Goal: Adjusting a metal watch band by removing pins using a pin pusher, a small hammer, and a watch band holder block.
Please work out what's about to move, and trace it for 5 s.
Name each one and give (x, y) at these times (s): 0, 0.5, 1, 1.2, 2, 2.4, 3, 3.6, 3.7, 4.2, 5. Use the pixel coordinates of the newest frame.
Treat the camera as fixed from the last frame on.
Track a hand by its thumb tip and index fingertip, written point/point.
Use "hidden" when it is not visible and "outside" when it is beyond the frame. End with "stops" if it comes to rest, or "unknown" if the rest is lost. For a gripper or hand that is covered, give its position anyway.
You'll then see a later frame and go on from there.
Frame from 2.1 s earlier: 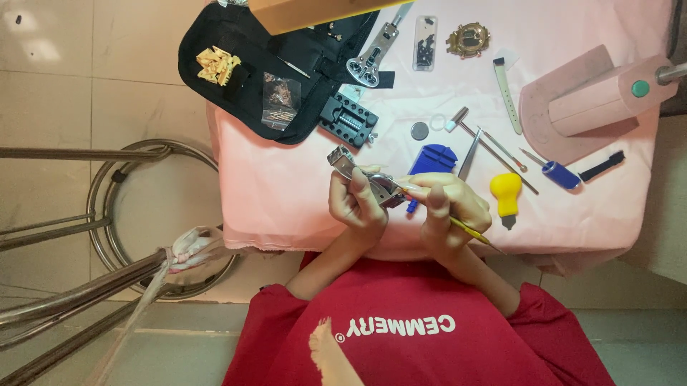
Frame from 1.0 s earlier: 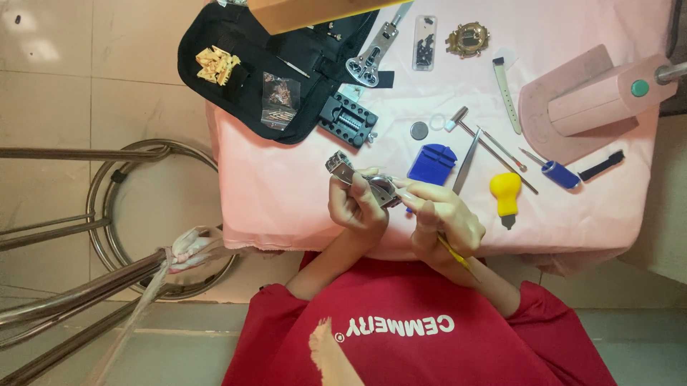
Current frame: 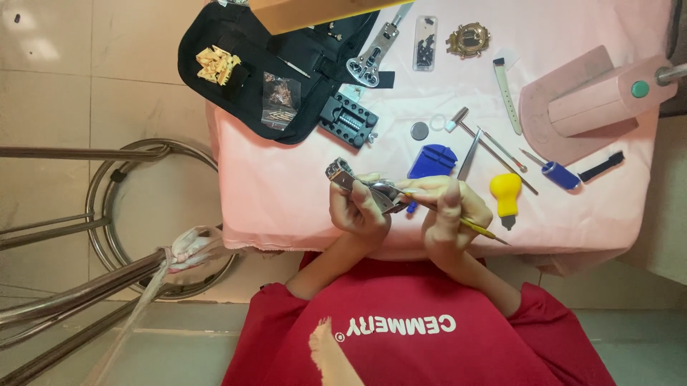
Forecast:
silver metal wristwatch: (378, 193) (378, 193) (380, 191) (380, 191) (381, 189) (382, 188) (388, 193) (391, 194) (392, 195) (391, 209) (392, 213)
yellow spring bar pin tool: (457, 218) (451, 239) (449, 233) (453, 222) (456, 229) (450, 228) (469, 226) (460, 226) (472, 229) (476, 251) (482, 254)
left hand: (358, 183)/(368, 182) (359, 184)/(370, 185) (363, 182)/(370, 178) (360, 183)/(367, 178) (358, 178)/(370, 176) (362, 172)/(375, 172) (366, 174)/(381, 184) (378, 173)/(373, 200) (378, 172)/(373, 201) (369, 194)/(377, 206) (377, 183)/(392, 210)
right hand: (455, 188)/(413, 202) (437, 207)/(413, 207) (435, 198)/(407, 201) (448, 190)/(414, 198) (445, 200)/(418, 206) (425, 196)/(406, 202) (452, 191)/(420, 200) (430, 198)/(412, 204) (451, 198)/(421, 205) (460, 229)/(436, 223) (453, 221)/(437, 210)

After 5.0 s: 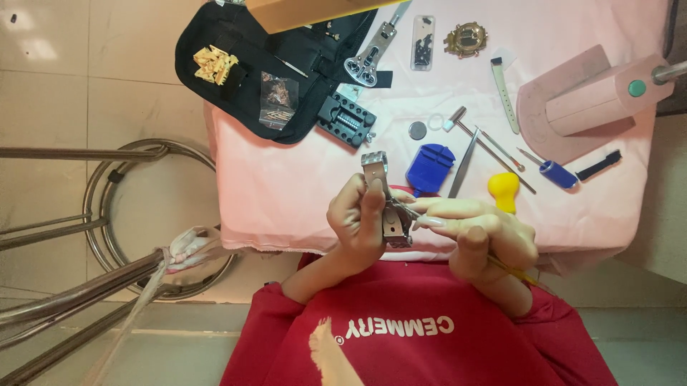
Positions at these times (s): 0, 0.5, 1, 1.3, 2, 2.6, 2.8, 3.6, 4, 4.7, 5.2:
silver metal wristwatch: (391, 212) (393, 221) (394, 224) (394, 225) (393, 227) (393, 230) (393, 231) (392, 229) (386, 219) (387, 218) (388, 211)
yellow spring bar pin tool: (481, 253) (485, 274) (484, 281) (483, 284) (481, 290) (481, 296) (481, 297) (482, 296) (480, 287) (473, 275) (473, 262)
left hand: (376, 182)/(391, 209) (366, 190)/(386, 209) (375, 192)/(394, 209) (374, 190)/(395, 209) (377, 186)/(404, 213) (381, 198)/(401, 214) (381, 200)/(407, 216) (382, 195)/(402, 214) (365, 202)/(375, 211) (366, 197)/(366, 222) (368, 192)/(370, 218)
right hand: (452, 220)/(436, 209) (480, 252)/(442, 244) (478, 271)/(441, 254) (479, 279)/(442, 255) (467, 279)/(440, 257) (457, 286)/(441, 259) (464, 287)/(442, 261) (454, 285)/(442, 255) (463, 266)/(443, 246) (435, 256)/(418, 243) (436, 239)/(423, 225)

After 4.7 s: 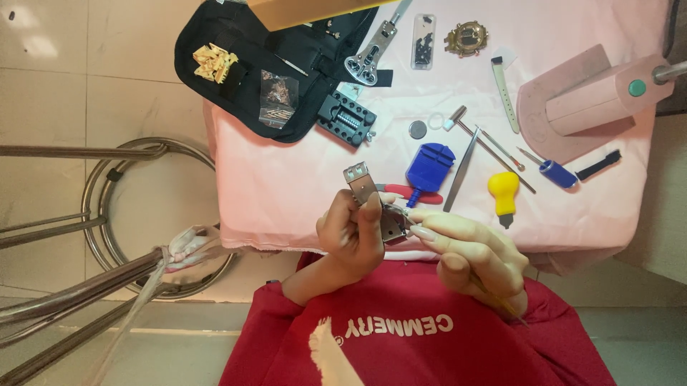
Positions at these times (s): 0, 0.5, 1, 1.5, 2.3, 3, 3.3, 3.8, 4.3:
silver metal wristwatch: (386, 218) (388, 210) (392, 208) (391, 208) (392, 210) (391, 210) (379, 209) (377, 207) (373, 206)
yellow spring bar pin tool: (472, 274) (472, 262) (470, 257) (473, 256) (481, 256) (475, 261) (468, 275) (465, 274) (455, 271)
left hand: (366, 196)/(366, 222) (368, 191)/(370, 217) (375, 186)/(378, 214) (376, 188)/(375, 214) (383, 186)/(385, 214) (375, 187)/(385, 210) (349, 181)/(365, 204) (346, 181)/(361, 210) (341, 189)/(364, 198)
right hand: (435, 256)/(418, 242) (435, 238)/(423, 224) (427, 226)/(414, 214) (433, 230)/(418, 220) (444, 233)/(426, 224) (438, 225)/(418, 223) (441, 247)/(420, 239) (453, 252)/(424, 238) (442, 250)/(419, 234)

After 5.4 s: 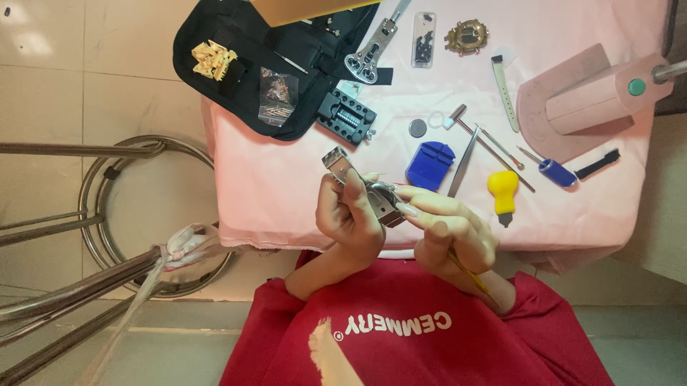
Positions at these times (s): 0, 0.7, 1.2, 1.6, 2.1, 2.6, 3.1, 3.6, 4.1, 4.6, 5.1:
silver metal wristwatch: (377, 197) (391, 191) (388, 196) (387, 197) (386, 197) (380, 206) (385, 151) (384, 129) (383, 128) (382, 129) (381, 140)
yellow spring bar pin tool: (451, 255) (461, 239) (474, 254) (472, 263) (472, 262) (472, 266) (460, 200) (463, 187) (452, 187) (447, 192) (445, 199)
left hand: (350, 178)/(367, 199) (372, 167)/(375, 202) (362, 164)/(378, 198) (363, 166)/(388, 187) (362, 163)/(387, 187) (347, 184)/(365, 207) (363, 131)/(377, 150) (353, 113)/(372, 123) (350, 106)/(372, 118) (349, 106)/(374, 116) (350, 122)/(369, 135)
right hand: (429, 224)/(407, 217) (439, 202)/(420, 198) (440, 210)/(426, 208) (457, 229)/(428, 238) (462, 240)/(429, 231) (463, 248)/(432, 236) (454, 162)/(425, 173) (455, 149)/(425, 154) (437, 147)/(413, 151) (430, 153)/(409, 153) (426, 162)/(413, 160)

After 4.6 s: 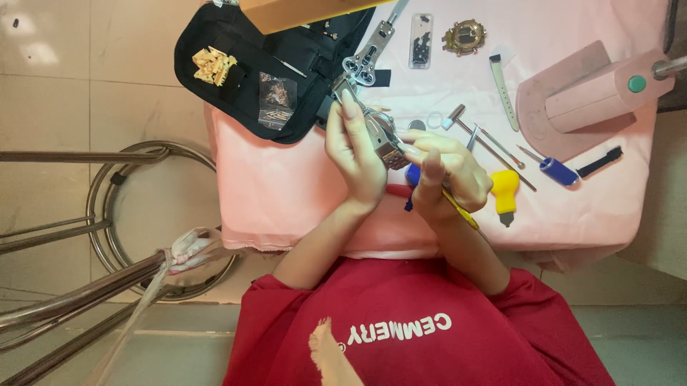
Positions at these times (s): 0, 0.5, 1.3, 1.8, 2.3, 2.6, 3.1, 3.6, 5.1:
silver metal wristwatch: (379, 131) (378, 142) (380, 145) (387, 144) (394, 143) stops
yellow spring bar pin tool: (443, 193) (441, 200) (448, 198) (466, 189) (471, 185) (474, 183) (471, 186) (467, 186) (476, 190)
left hand: (345, 109)/(370, 118) (347, 125)/(366, 137) (351, 124)/(360, 160) (361, 127)/(365, 159) (379, 120)/(377, 153) (385, 117)/(383, 149) (390, 117)/(389, 148) (383, 118)/(384, 148) (385, 116)/(382, 151)
right hand: (425, 154)/(405, 154) (421, 163)/(409, 161) (429, 164)/(410, 162) (436, 152)/(416, 155) (447, 147)/(420, 151) (453, 148)/(424, 152) (450, 148)/(422, 150) (441, 149)/(418, 151) (472, 167)/(437, 161)

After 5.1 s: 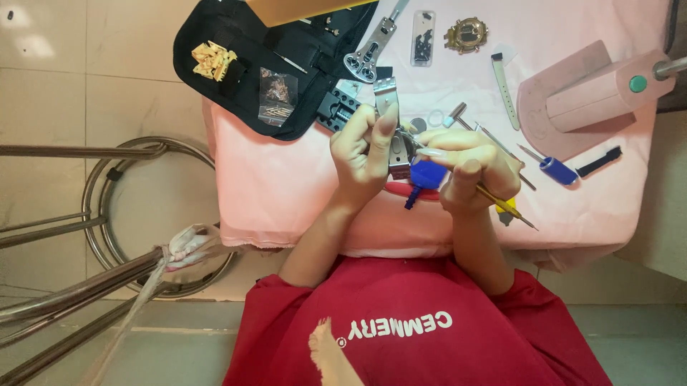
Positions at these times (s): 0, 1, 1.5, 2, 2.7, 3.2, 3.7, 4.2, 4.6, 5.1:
silver metal wristwatch: (398, 143) (394, 143) (397, 145) (398, 145) (401, 146) (400, 143) (405, 145) (411, 146) stops
yellow spring bar pin tool: (478, 188) (465, 195) (466, 197) (467, 198) (473, 196) (475, 196) (479, 199) (490, 190) (478, 194) (475, 196)
left hand: (388, 113)/(384, 149) (379, 119)/(374, 150) (385, 126)/(378, 155) (389, 123)/(381, 155) (401, 123)/(400, 151) (392, 113)/(397, 152) (400, 124)/(405, 151) (411, 124)/(409, 154) stops
right hand: (474, 165)/(439, 159) (451, 181)/(430, 161) (456, 191)/(433, 166) (453, 186)/(429, 165) (462, 184)/(434, 164) (458, 175)/(432, 166) (452, 174)/(428, 171) (468, 153)/(438, 160) (450, 158)/(431, 166) (447, 158)/(427, 168)

